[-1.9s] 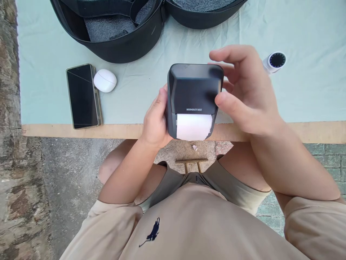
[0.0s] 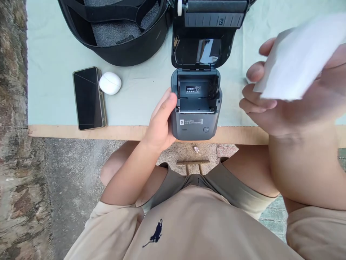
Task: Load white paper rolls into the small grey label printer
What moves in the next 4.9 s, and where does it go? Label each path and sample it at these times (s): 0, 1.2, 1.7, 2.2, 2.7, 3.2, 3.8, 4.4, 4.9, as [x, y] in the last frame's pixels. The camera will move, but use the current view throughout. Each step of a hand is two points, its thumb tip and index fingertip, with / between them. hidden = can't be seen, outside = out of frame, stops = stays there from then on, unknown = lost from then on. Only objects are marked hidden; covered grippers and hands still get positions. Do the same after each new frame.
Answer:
thick white paper roll with narrow core: [300, 58] [234, 90] stops
thin white paper roll with wide black core: [277, 67] [277, 67] [276, 66] [235, 82] [199, 97] [198, 105] [200, 110] [196, 131] [200, 128]
left hand: [175, 89]/[194, 91] [174, 88]/[191, 92] [165, 88]/[193, 87] [177, 90]/[193, 91] [181, 90]/[193, 83] [194, 105]/[189, 87] [194, 122]/[188, 85] [186, 104]/[188, 87] [174, 89]/[194, 87]
right hand: [313, 41]/[252, 75] [250, 88]/[270, 51] [289, 52]/[269, 41] unknown

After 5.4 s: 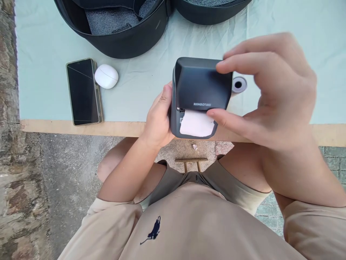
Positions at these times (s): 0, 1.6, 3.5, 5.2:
thick white paper roll with narrow core: [238, 85] [238, 85] [263, 73] [199, 106]
thin white paper roll with wide black core: [197, 123] [307, 46] hidden hidden
left hand: [164, 81]/[190, 85] [181, 85]/[195, 91] [180, 85]/[195, 78] [200, 112]/[191, 85]
right hand: [212, 112]/[217, 74] [309, 55]/[287, 27] unknown

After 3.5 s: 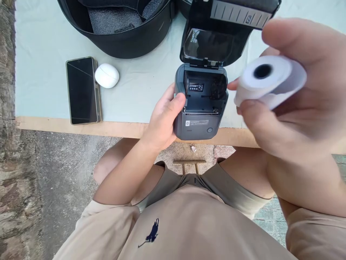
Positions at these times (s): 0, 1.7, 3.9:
thick white paper roll with narrow core: [268, 81] [201, 109] [203, 104]
left hand: [182, 88]/[198, 82] [202, 116]/[193, 88] [184, 89]/[198, 72]

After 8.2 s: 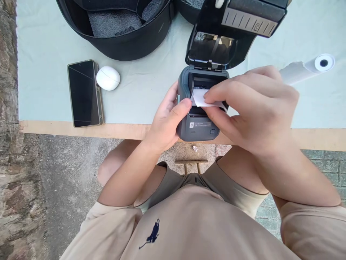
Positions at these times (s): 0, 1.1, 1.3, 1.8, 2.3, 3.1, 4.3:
thin white paper roll with wide black core: [205, 98] [207, 111] [204, 125] [199, 131] [201, 128] [204, 104] [269, 82]
left hand: [190, 92]/[196, 78] [203, 121]/[195, 83] [202, 118]/[194, 89] [193, 102]/[195, 89] [171, 84]/[196, 88] [186, 93]/[196, 91] [187, 92]/[201, 88]

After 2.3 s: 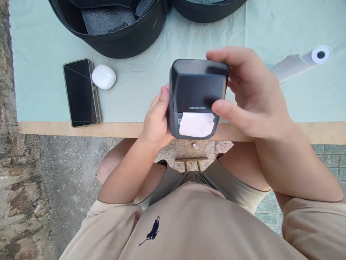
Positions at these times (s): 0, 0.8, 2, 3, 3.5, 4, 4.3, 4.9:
thick white paper roll with narrow core: [315, 58] [315, 58] [315, 58] [315, 58] [302, 57] hidden [213, 78] [195, 98]
thin white paper roll with wide black core: [197, 124] [198, 100] [263, 76] [239, 83] stops
left hand: [165, 81]/[191, 84] [180, 89]/[191, 87] [180, 88]/[195, 84] [181, 87]/[195, 85] [180, 88]/[198, 81] [180, 90]/[193, 82] [187, 93]/[194, 84] [189, 101]/[187, 83]
right hand: [210, 106]/[209, 57] [255, 24]/[264, 49] [233, 90]/[243, 82] [267, 81]/[290, 41] unknown

